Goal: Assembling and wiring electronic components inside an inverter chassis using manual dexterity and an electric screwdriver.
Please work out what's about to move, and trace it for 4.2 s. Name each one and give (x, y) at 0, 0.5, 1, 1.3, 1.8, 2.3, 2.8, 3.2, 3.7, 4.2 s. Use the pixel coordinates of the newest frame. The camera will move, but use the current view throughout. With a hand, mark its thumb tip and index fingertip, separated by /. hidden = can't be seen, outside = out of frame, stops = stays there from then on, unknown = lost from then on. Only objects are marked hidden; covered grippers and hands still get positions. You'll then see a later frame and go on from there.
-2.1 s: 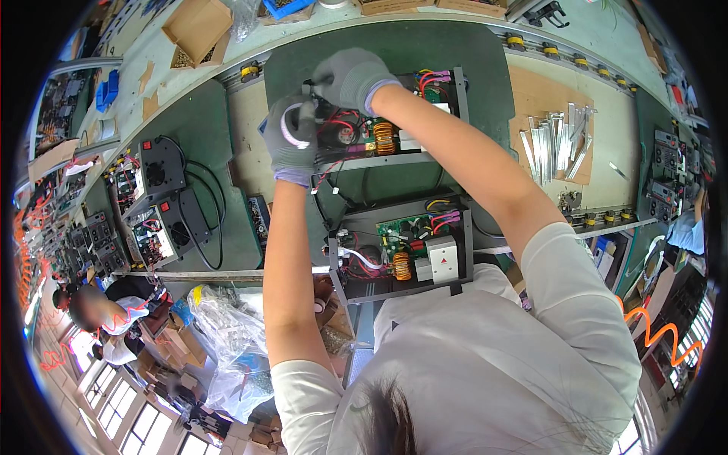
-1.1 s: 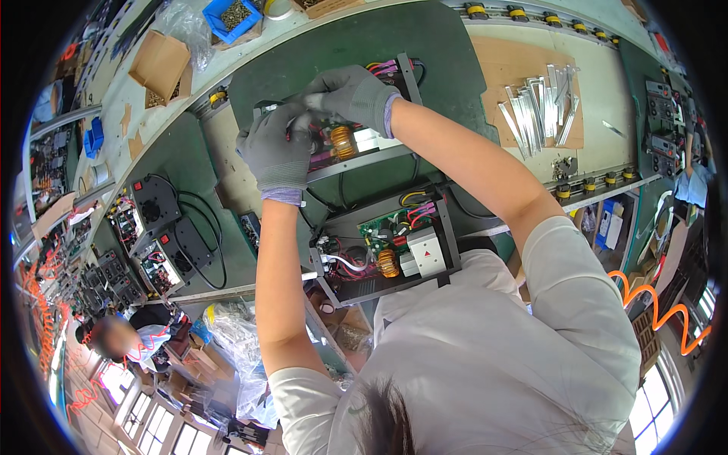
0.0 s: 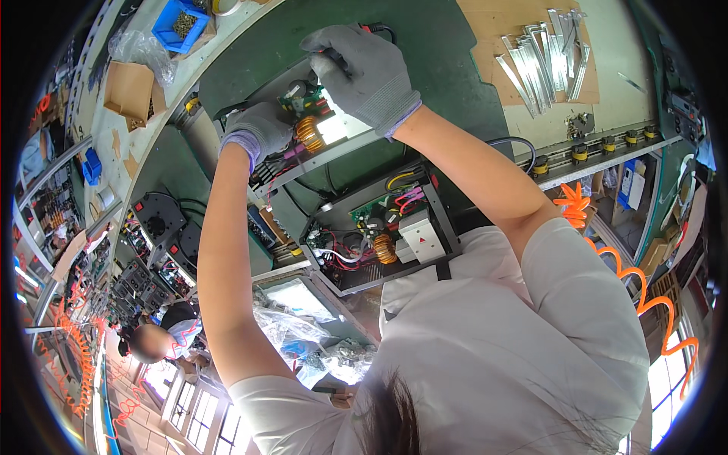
left hand: (279, 126)/(277, 127) (285, 127)/(279, 131) (288, 133)/(278, 137) (285, 139)/(280, 140) (288, 135)/(283, 139) (288, 129)/(275, 129) (296, 129)/(278, 135) (296, 132)/(276, 137) (287, 128)/(275, 133) (292, 124)/(276, 138)
right hand: (319, 61)/(314, 50) (325, 61)/(320, 55) (326, 64)/(319, 55) (327, 64)/(317, 54) (327, 64)/(314, 53) (325, 69)/(318, 63) stops

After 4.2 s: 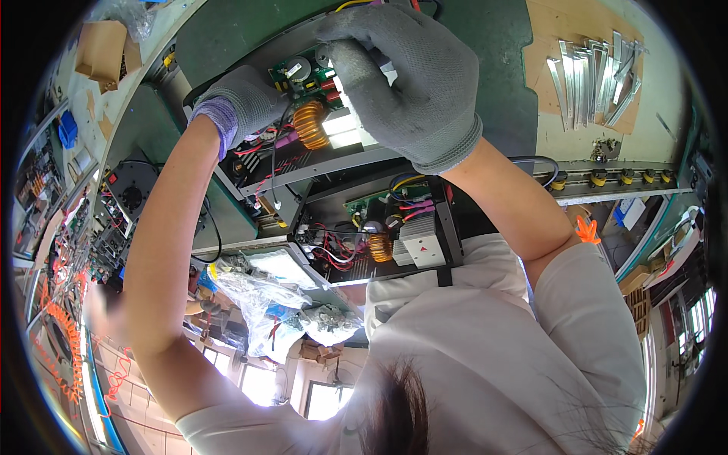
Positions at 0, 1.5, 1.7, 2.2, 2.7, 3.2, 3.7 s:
left hand: (286, 98)/(265, 112) (280, 95)/(265, 98) (280, 96)/(264, 101) (275, 100)/(265, 101) (276, 102)/(261, 89) (273, 95)/(261, 85) (280, 89)/(267, 84)
right hand: (344, 47)/(340, 44) (337, 42)/(330, 33) (336, 47)/(331, 35) (324, 42)/(321, 34) (318, 50)/(311, 44) (318, 47)/(312, 37) (311, 51)/(303, 42)

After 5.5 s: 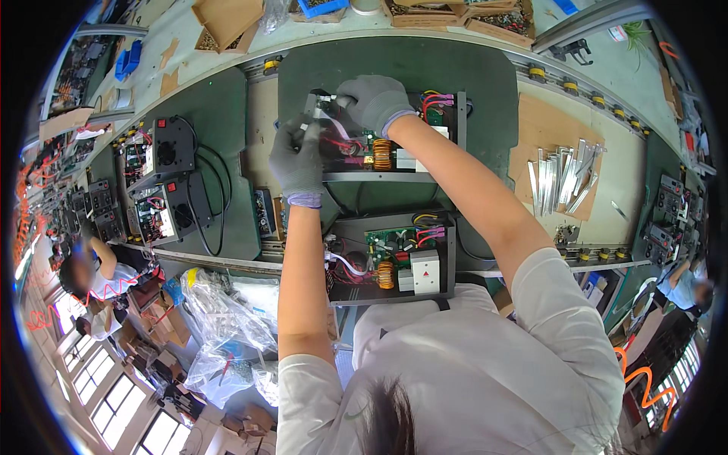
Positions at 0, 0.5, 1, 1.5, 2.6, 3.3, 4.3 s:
red wire with white connector: (305, 127) (304, 130) (306, 131) (306, 132) (305, 135) (321, 135) (321, 128)
left hand: (314, 126)/(306, 122) (311, 127)/(304, 120) (314, 130)/(306, 121) (315, 130)/(307, 123) (309, 132)/(300, 129) (295, 137)/(295, 128) (296, 138)/(296, 130)
right hand: (343, 101)/(341, 97) (337, 94)/(336, 94) (337, 102)/(337, 100) (334, 99)/(337, 97) (317, 112)/(303, 100) (326, 130)/(329, 128) (324, 130)/(327, 128)

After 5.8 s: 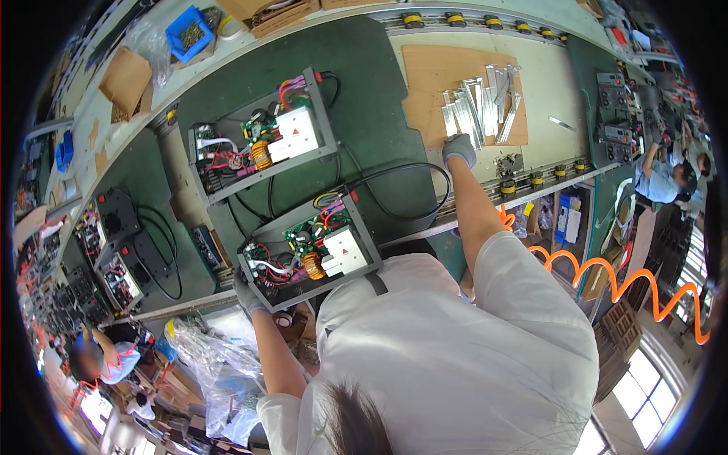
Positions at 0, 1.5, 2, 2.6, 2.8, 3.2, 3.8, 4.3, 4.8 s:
L-shaped metal strip: hidden (238, 206) (255, 201) (221, 271) (225, 273) (238, 277) (243, 272) (248, 269) (260, 275)
L-shaped metal strip: hidden (257, 188) (261, 179) (278, 184) stops
small silver bolt: hidden hidden hidden (237, 259) (239, 263) (246, 274) hidden hidden (250, 257)
left hand: (251, 271)/(240, 264) (246, 244)/(245, 237) (234, 242)/(230, 236) (227, 267)/(240, 240) (244, 264)/(250, 245) (266, 278)/(259, 263) (295, 272)/(276, 261) (304, 272)/(279, 258) (322, 280)/(310, 265)
right hand: (449, 142)/(458, 143) (264, 202)/(260, 195) (275, 191)/(274, 184) (255, 269)/(238, 251) (260, 267)/(244, 257) (258, 278)/(251, 267) (250, 282)/(249, 270) (258, 278)/(253, 266) (257, 269)/(250, 256)

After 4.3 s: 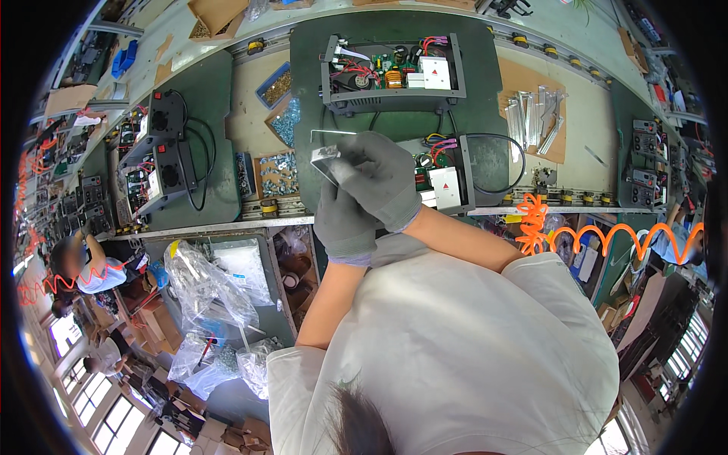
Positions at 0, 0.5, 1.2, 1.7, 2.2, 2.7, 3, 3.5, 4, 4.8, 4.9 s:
L-shaped metal strip: (323, 165) (354, 156) (346, 210) hidden hidden hidden hidden hidden hidden hidden hidden
left hand: (371, 193)/(351, 171) (385, 207)/(380, 187) (373, 237)/(328, 193) (374, 235)/(327, 194) (375, 236)/(329, 196) (376, 236)/(327, 197) (378, 240)/(327, 195) (378, 237)/(331, 198) (377, 236)/(333, 196) (342, 200)/(345, 192) (336, 202)/(339, 193)
right hand: (342, 166)/(341, 154) (357, 144)/(350, 136) (365, 217)/(363, 213) (360, 220)/(358, 215) (361, 218)/(359, 216) (358, 220)/(355, 215) (357, 220)/(357, 216) (356, 219)/(357, 213) (360, 221)/(358, 218) (373, 220)/(372, 213) (371, 218)/(370, 209)

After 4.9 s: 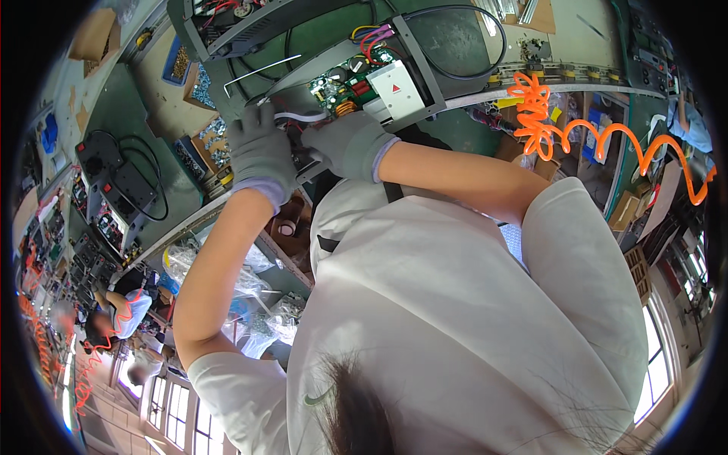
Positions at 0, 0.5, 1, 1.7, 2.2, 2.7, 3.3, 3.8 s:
left hand: (274, 152)/(276, 139) (239, 144)/(240, 134) (277, 153)/(255, 127) (264, 154)/(255, 136) (277, 149)/(273, 143) (278, 148)/(260, 132) (284, 148)/(266, 136) (279, 151)/(266, 137)
right hand: (320, 153)/(318, 143) (316, 146)/(313, 139) (317, 143)/(309, 130) (310, 144)/(304, 137) (297, 148)/(294, 137) (292, 130)/(295, 123) stops

